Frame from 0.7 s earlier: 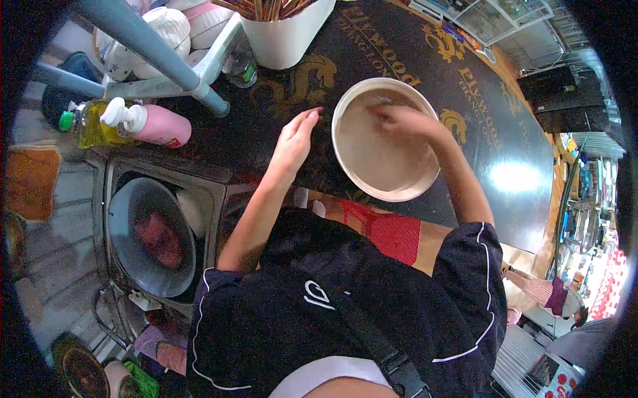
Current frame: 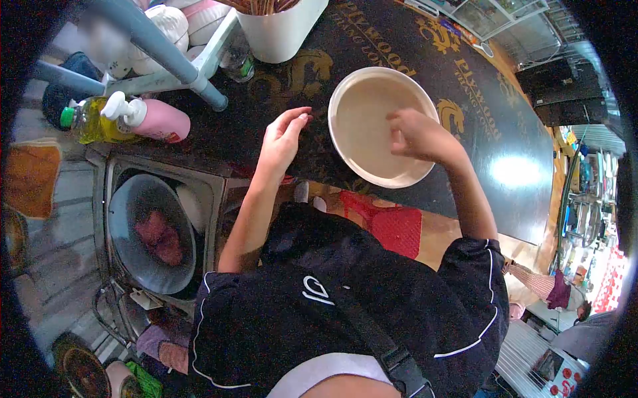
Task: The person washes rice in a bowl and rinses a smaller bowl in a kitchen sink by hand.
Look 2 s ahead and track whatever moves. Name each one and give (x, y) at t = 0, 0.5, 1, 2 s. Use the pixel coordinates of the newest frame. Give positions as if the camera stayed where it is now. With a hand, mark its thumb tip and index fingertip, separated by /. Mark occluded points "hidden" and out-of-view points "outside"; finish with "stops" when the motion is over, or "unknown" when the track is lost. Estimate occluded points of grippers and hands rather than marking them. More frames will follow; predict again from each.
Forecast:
large white bowl: (384, 127) (384, 126) (384, 127) (380, 229)
left hand: (303, 116)/(310, 111) (364, 148)/(343, 125) (359, 148)/(325, 113) (356, 280)/(344, 246)
right hand: (398, 146)/(403, 138) (402, 151)/(404, 143) (387, 151)/(391, 138) (434, 234)/(438, 207)

